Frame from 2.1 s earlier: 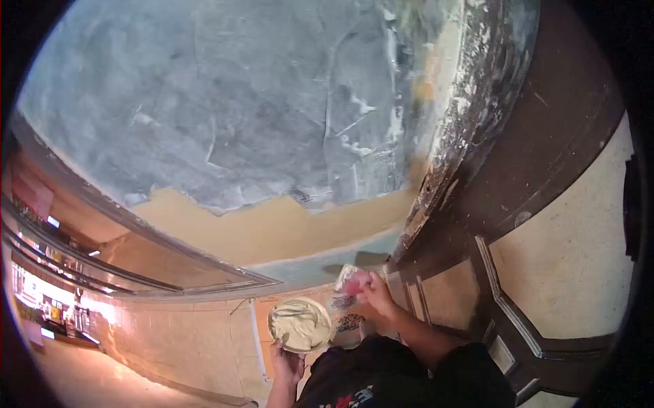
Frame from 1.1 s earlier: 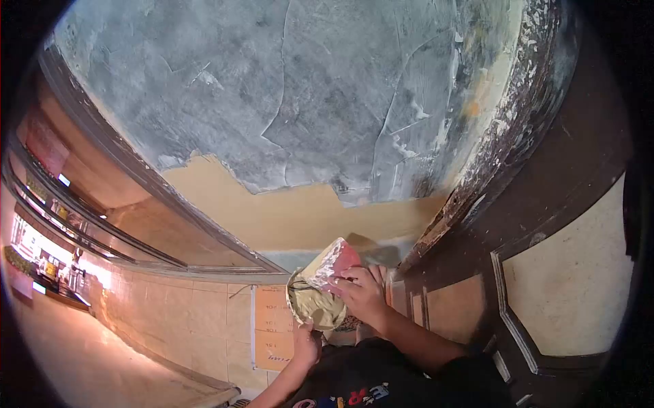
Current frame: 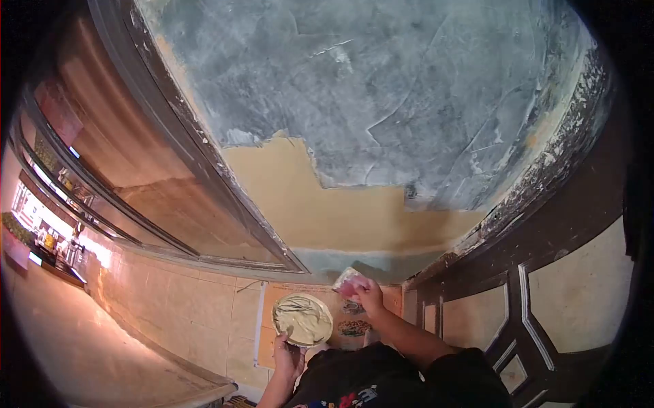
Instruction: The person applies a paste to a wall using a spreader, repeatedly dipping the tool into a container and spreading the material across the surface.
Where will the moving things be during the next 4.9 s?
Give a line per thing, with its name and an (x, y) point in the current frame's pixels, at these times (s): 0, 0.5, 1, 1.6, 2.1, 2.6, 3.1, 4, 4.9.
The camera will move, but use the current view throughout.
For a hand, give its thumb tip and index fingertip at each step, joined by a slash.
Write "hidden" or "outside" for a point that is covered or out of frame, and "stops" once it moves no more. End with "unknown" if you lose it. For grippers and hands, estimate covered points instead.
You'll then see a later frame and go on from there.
round tub of cream paste: (302, 319) (269, 314) (263, 305) (249, 310) (250, 311) (250, 312) (250, 313) (301, 304) (336, 319)
pink plastic spreader: (348, 283) (340, 267) (338, 261) (324, 265) (340, 265) (308, 248) (326, 253) (387, 261) (405, 274)
left hand: (284, 331)/(294, 321) (250, 323)/(262, 315) (243, 311)/(257, 304) (230, 316)/(241, 309) (229, 317)/(242, 310) (231, 318)/(243, 310) (231, 320)/(243, 312) (277, 312)/(293, 302) (315, 330)/(325, 319)
right hand: (356, 283)/(359, 282) (345, 271)/(349, 271) (343, 269)/(347, 271) (331, 266)/(338, 271) (346, 270)/(351, 272) (310, 248)/(318, 249) (329, 256)/(338, 258) (388, 263)/(393, 261) (407, 271)/(410, 270)

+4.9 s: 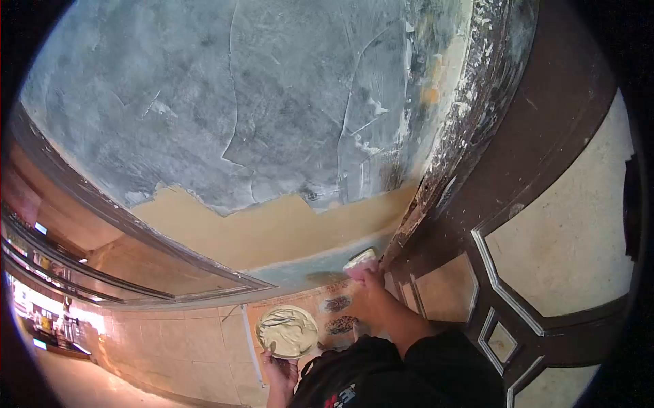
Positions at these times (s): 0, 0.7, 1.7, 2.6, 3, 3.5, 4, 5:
round tub of cream paste: (287, 331) (291, 329) (291, 325) (288, 297) (287, 299) (298, 314) (294, 311) (294, 307)
pink plastic spreader: (361, 265) (344, 271) (342, 241) (338, 256) (328, 287) (317, 274) (346, 284) (346, 265)
left hand: (267, 347)/(278, 333) (272, 345)/(281, 331) (272, 341)/(281, 329) (264, 318)/(275, 298) (265, 322)/(274, 299) (281, 333)/(282, 312) (272, 331)/(279, 309) (269, 326)/(280, 307)
right hand: (361, 263)/(366, 260) (350, 270)/(355, 270) (345, 243)/(350, 240) (350, 255)/(353, 244) (321, 272)/(323, 268) (318, 265)/(317, 273) (336, 285)/(328, 290) (357, 259)/(356, 252)

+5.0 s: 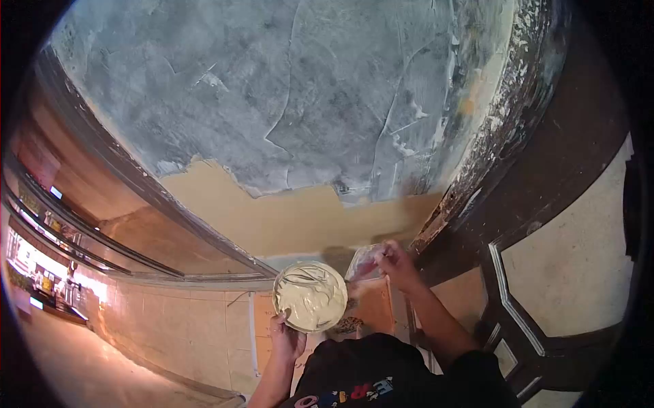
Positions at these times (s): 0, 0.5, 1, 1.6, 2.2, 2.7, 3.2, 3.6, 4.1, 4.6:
round tub of cream paste: (310, 297) (294, 284) (277, 280) (264, 284) (260, 296) (265, 301) (271, 295) (273, 294) (277, 292) (280, 299)
pink plastic spreader: (366, 262) (347, 259) (297, 262) (263, 266) (339, 262) (325, 229) (325, 224) (329, 234) (337, 235) (327, 237)
left hand: (282, 312)/(295, 295) (274, 304)/(283, 285) (261, 304)/(268, 283) (248, 304)/(258, 287) (228, 302)/(250, 292) (221, 299)/(251, 287) (226, 292)/(257, 278) unknown
right hand: (377, 257)/(377, 251) (361, 271)/(361, 263) (301, 268)/(304, 258) (266, 274)/(267, 269) (354, 263)/(356, 264) (338, 230)/(337, 233) (339, 226)/(338, 227) (342, 235)/(341, 234) (350, 236)/(349, 234) (340, 240)/(339, 237)

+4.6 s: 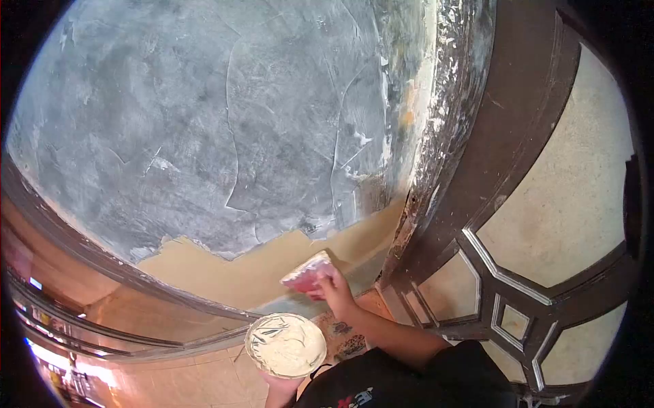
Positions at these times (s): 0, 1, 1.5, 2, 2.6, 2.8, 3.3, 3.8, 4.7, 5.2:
round tub of cream paste: (286, 346) (290, 346) (293, 346) (297, 346) (304, 347) (305, 350) (303, 362) (298, 358) (286, 350) (281, 349)
pink plastic spreader: (309, 274) (321, 273) (339, 265) (355, 282) (322, 273) (311, 263) (315, 271) (314, 267) (322, 293) (306, 286)
left hand: (317, 366)/(275, 334) (297, 365)/(294, 327) (288, 360)/(295, 323) (284, 357)/(300, 323) (277, 362)/(302, 328) (274, 369)/(302, 333) (267, 376)/(301, 339) unknown
right hand: (321, 274)/(319, 271) (330, 271)/(339, 271) (350, 263)/(361, 259) (363, 280)/(369, 281) (332, 273)/(332, 274) (322, 264)/(320, 261) (326, 271)/(324, 270) (326, 267)/(324, 267) (340, 304)/(338, 292) (328, 311)/(322, 306)

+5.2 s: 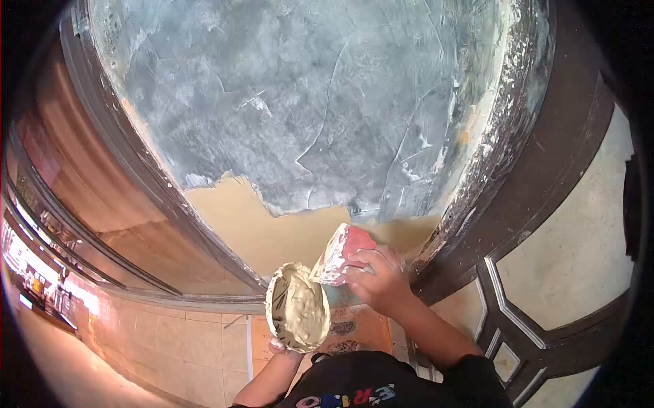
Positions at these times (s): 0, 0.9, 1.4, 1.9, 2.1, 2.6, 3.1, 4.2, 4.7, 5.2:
round tub of cream paste: (297, 307) (285, 304) (287, 311) (288, 311) (289, 310) (295, 310) (301, 309) (314, 306) (321, 300) (334, 292)
pink plastic spreader: (342, 254) (349, 254) (381, 240) (400, 235) (383, 239) (366, 236) (391, 236) (387, 251) (383, 277) (385, 257)
left hand: (275, 339)/(297, 281) (247, 316)/(276, 280) (249, 315)/(281, 294) (251, 312)/(282, 295) (253, 310)/(285, 293) (258, 308)/(292, 292) (264, 309)/(296, 292) (276, 305)/(309, 288) (281, 303)/(313, 282) (296, 304)/(323, 270)
right hand: (353, 283)/(350, 276) (361, 257)/(365, 251) (390, 242)/(399, 241) (408, 233)/(417, 236) (393, 240)/(404, 241) (377, 239)/(388, 240) (401, 238)/(409, 238) (398, 254)/(393, 252) (391, 283)/(392, 281) (400, 268)/(403, 257)

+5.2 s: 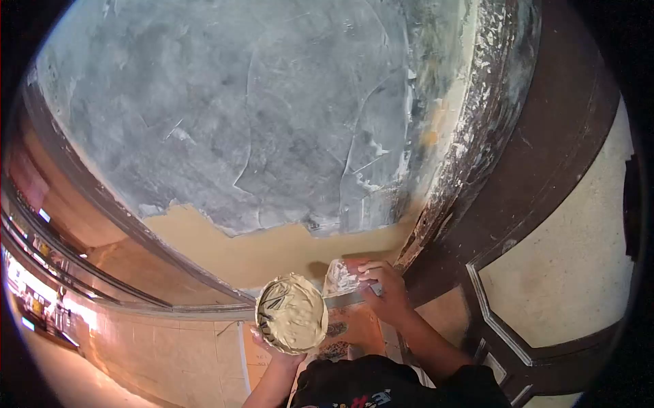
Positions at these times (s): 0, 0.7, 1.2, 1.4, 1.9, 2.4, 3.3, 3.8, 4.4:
round tub of cream paste: (291, 314) hidden hidden hidden hidden hidden (269, 340) (278, 337) (285, 334)
pink plastic spreader: (345, 276) (295, 282) (294, 285) (311, 286) (300, 298) (337, 283) (363, 258) (372, 249) (382, 250)
right hand: (362, 286)/(365, 276) (309, 300)/(305, 286) (310, 303)/(309, 298) (328, 303)/(322, 294) (318, 316)/(311, 306) (349, 283)/(351, 277) (377, 258)/(371, 260) (387, 248)/(381, 248) (397, 246)/(389, 249)

